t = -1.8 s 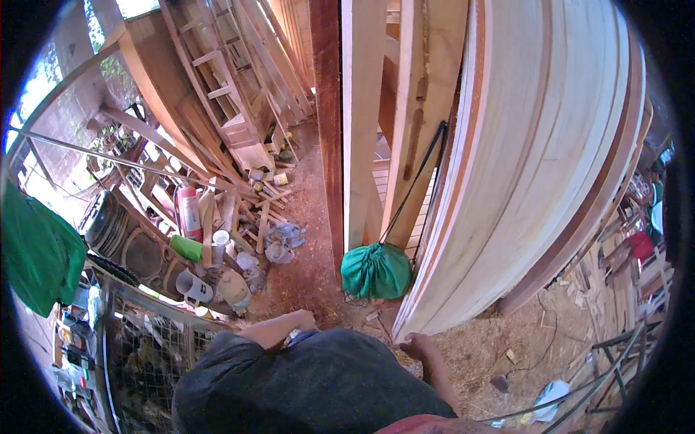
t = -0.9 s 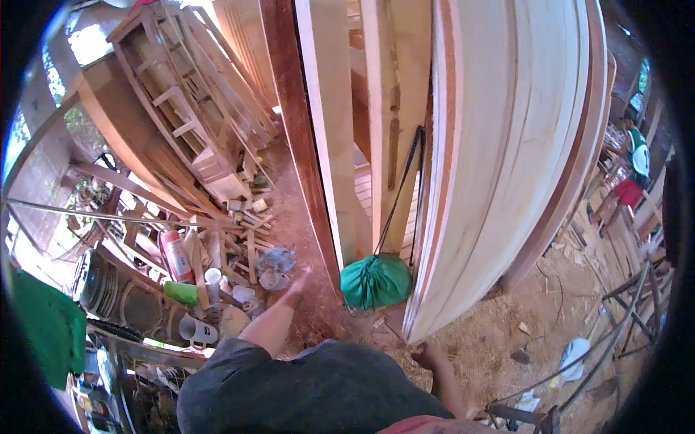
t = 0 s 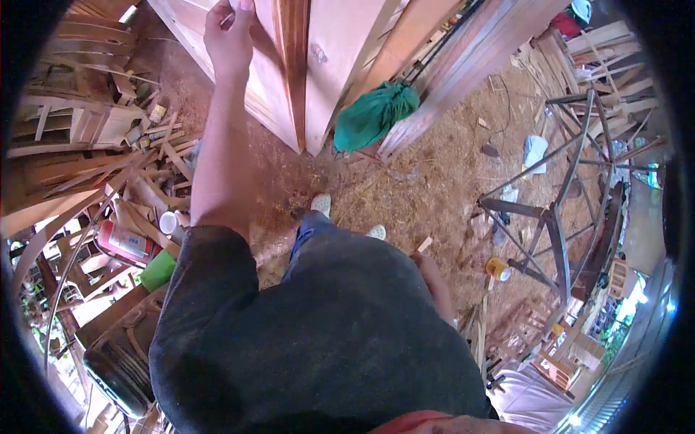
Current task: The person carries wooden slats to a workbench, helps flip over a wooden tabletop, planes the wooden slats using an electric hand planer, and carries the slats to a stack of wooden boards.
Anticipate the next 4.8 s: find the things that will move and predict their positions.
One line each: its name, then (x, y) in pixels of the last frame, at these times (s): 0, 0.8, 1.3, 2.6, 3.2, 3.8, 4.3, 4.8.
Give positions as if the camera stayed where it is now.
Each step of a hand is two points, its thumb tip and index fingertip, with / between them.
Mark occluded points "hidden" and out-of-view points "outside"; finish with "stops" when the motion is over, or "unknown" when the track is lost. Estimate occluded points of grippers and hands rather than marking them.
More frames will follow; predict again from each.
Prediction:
left hand: (242, 3)/(234, 1) (354, 239)/(350, 237) (468, 252)/(463, 245) (495, 246)/(490, 240) (480, 169)/(471, 166) (557, 10)/(566, 1) outside outside
right hand: (405, 266)/(408, 261) (446, 329)/(446, 327) (421, 329)/(417, 329) (521, 305)/(519, 304) (530, 207)/(528, 206) (556, 59)/(546, 42) outside outside

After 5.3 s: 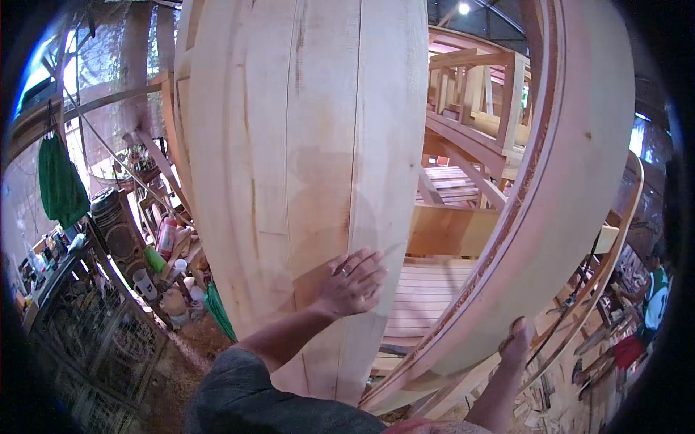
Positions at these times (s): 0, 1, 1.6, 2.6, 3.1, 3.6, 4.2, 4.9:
long pale wooden plank: (559, 212) hidden hidden outside outside outside hidden hidden
long knotty yellowish plank: (513, 222) (627, 353) hidden hidden hidden hidden hidden hidden
left hand: (376, 290)/(385, 269) outside/(412, 381) unknown
right hand: (518, 325)/(508, 308) outside unknown

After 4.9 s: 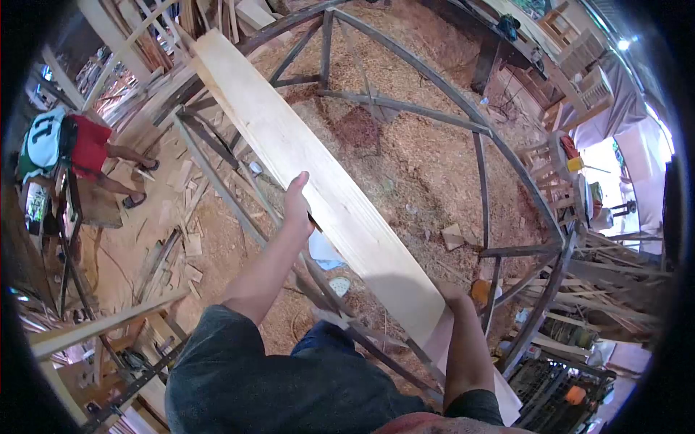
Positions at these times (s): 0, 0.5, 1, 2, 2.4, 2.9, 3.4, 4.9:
long pale wooden plank: (337, 206) (346, 221) (387, 202) (547, 229) stops
long knotty yellowish plank: hidden hidden (348, 206) (399, 281) (448, 252) (480, 193) (451, 157) (541, 264)
left hand: (307, 172)/(321, 171) (336, 182)/(314, 144) (371, 182)/(417, 176) (300, 153)/(280, 152) (337, 111)/(336, 118) (354, 68)/(358, 76) (384, 73)/(356, 80) outside
right hand: (424, 279)/(416, 283) (431, 341)/(454, 303) (464, 302)/(478, 257) (466, 376)/(447, 375) (498, 324)/(487, 316) (526, 240)/(513, 241) (421, 335)/(420, 338) outside

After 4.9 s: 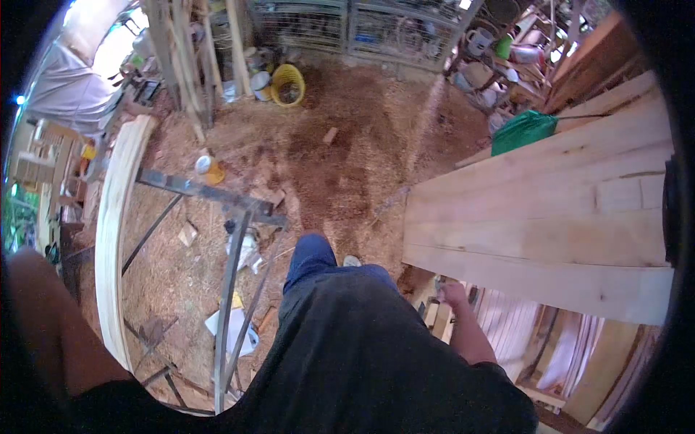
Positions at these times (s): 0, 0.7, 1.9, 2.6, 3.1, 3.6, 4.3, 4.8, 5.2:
left hand: (172, 202)/(170, 194) outside (123, 107)/(121, 114) (128, 131)/(123, 149) (105, 165)/(103, 179) (97, 200)/(96, 212) (86, 200)/(91, 206) (73, 242)/(77, 245) (48, 221)/(50, 222)

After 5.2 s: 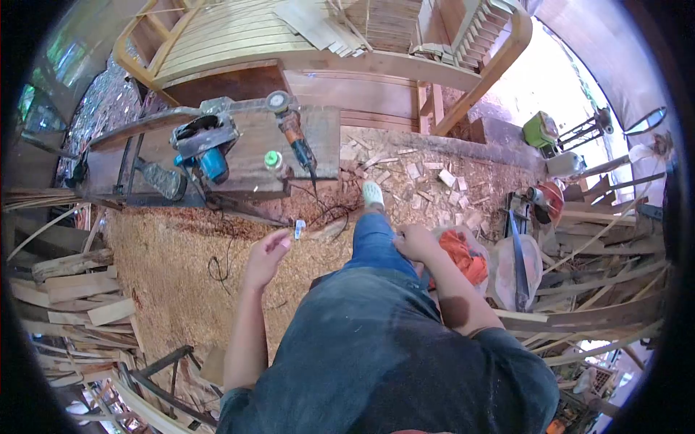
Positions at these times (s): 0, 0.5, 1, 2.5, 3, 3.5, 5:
bundle of thin wooden slats: (317, 26) (317, 26) (322, 29) (316, 42) (314, 48) (313, 46) (306, 49)
few loose wooden slats: hidden (338, 33) (338, 33) (338, 33) (328, 29) (329, 32) (325, 19)
left hand: (288, 243)/(287, 233) (328, 36)/(307, 41) (336, 30)/(307, 35) (334, 49)/(326, 52) (329, 60)/(324, 63) (329, 60)/(325, 63) (326, 68)/(323, 69)
right hand: (396, 242)/(400, 236) (402, 123)/(405, 127) (421, 111)/(425, 117) (345, 73)/(345, 70) (341, 46)/(345, 31) (345, 39)/(351, 31) (339, 34)/(344, 30)

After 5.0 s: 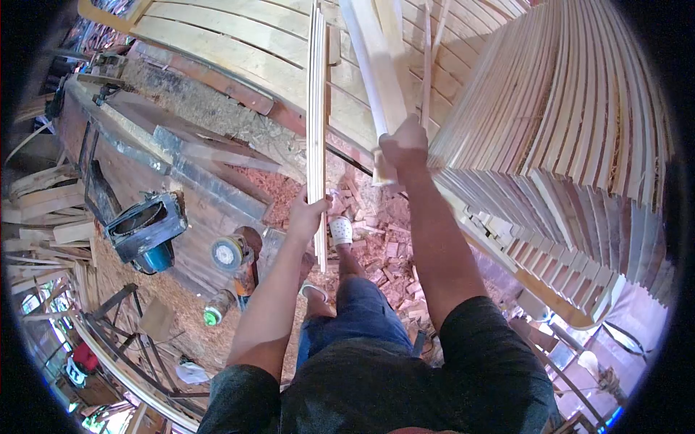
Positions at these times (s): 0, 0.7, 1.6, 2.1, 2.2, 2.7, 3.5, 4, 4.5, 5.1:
bundle of thin wooden slats: (317, 130) (307, 137) (324, 154) (321, 163) (322, 163) (329, 166) (301, 129) (132, 388) outside outside
left hand: (325, 203)/(324, 190) (314, 212)/(325, 207) (349, 236)/(343, 211) (345, 246)/(336, 215) (343, 245)/(336, 215) (345, 243)/(335, 214) (349, 325)/(302, 262) (170, 416)/(156, 399) outside outside
right hand: (388, 137)/(405, 126) (390, 126)/(419, 108) (334, 233)/(344, 199) (333, 217)/(341, 202) (335, 217)/(341, 201) (328, 216)/(344, 197) (316, 279)/(352, 220) (223, 406)/(189, 390) (213, 428)/(202, 419) outside

